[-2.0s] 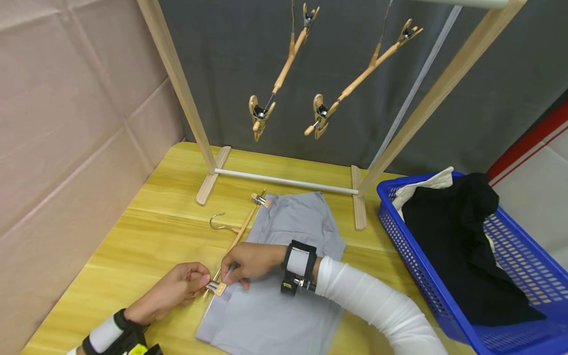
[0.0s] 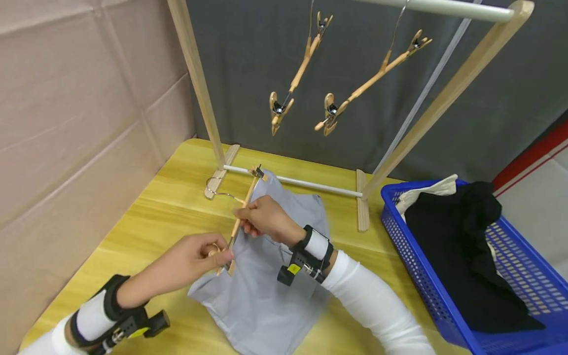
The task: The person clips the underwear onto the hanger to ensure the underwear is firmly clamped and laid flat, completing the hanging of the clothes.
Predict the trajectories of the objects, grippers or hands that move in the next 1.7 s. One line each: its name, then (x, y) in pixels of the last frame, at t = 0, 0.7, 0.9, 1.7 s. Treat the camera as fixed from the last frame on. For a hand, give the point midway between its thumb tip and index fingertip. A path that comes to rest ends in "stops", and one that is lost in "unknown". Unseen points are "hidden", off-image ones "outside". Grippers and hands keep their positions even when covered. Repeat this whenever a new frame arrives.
light gray boxer briefs: (262, 271) (229, 230) (220, 222) hidden
wooden clip hanger: (239, 221) (229, 163) (224, 153) hidden
left hand: (231, 259) (212, 203) (208, 192) unknown
right hand: (238, 222) (225, 170) (222, 157) unknown

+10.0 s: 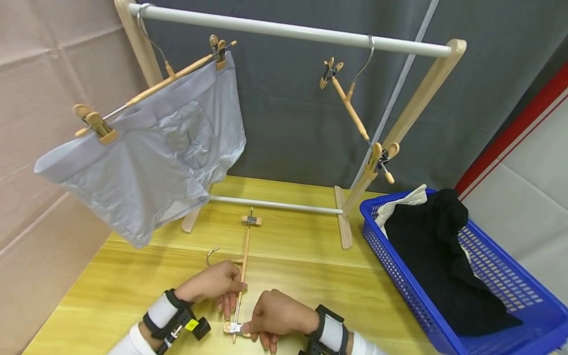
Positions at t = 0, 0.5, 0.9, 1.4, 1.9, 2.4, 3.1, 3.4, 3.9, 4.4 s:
black boxer briefs: (436, 261) (436, 261) (436, 261) (436, 261) (436, 261) (422, 258) (440, 269) (443, 272) (424, 242) (409, 229)
left hand: (243, 294) (241, 296) (239, 294) (242, 295) (254, 281) (306, 278) (386, 226) (414, 227) (429, 253) (401, 274)
right hand: (249, 340) (249, 339) (274, 289) (378, 203) (412, 206) (408, 211) (427, 207) (426, 199) (421, 179) (434, 153)

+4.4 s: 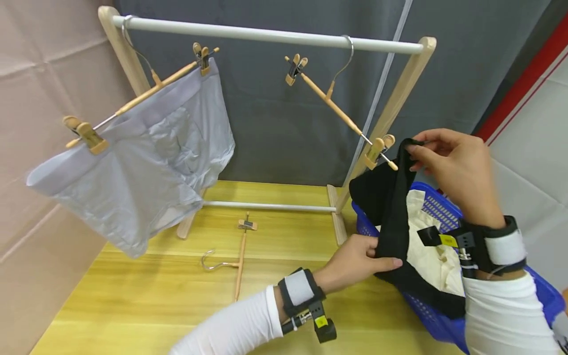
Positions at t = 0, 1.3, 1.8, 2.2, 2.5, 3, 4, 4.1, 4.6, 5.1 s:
wooden clip hanger: (240, 269) (240, 269) (240, 269) (240, 269) (240, 269) (239, 270) (242, 272) (242, 272) (251, 270) (253, 268)
black boxer briefs: (393, 219) (321, 292) (300, 290) (295, 289) (292, 291) (294, 288) (293, 284) stops
left hand: (389, 264) outside outside unknown
right hand: (414, 146) (301, 217) (271, 224) (269, 221) (267, 221) (270, 228) (279, 221) (279, 221) (278, 220) (276, 215)

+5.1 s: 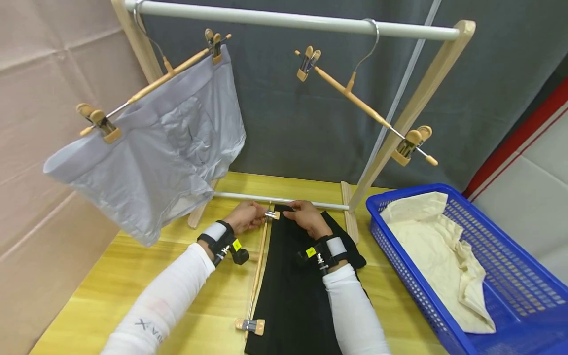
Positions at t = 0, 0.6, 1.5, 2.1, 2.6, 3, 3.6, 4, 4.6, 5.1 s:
black boxer briefs: (297, 286) (299, 288) (303, 279) (306, 276) (305, 278) (306, 277) (304, 280) (304, 280) (303, 281) (300, 282)
left hand: (269, 214) (259, 218) (240, 326) (232, 319) (226, 323) (228, 308) (229, 300) (228, 299) (230, 300) (235, 303)
right hand: (285, 211) (285, 229) (259, 296) (261, 311) (257, 314) (255, 314) (251, 311) (250, 309) (248, 303) (243, 299)

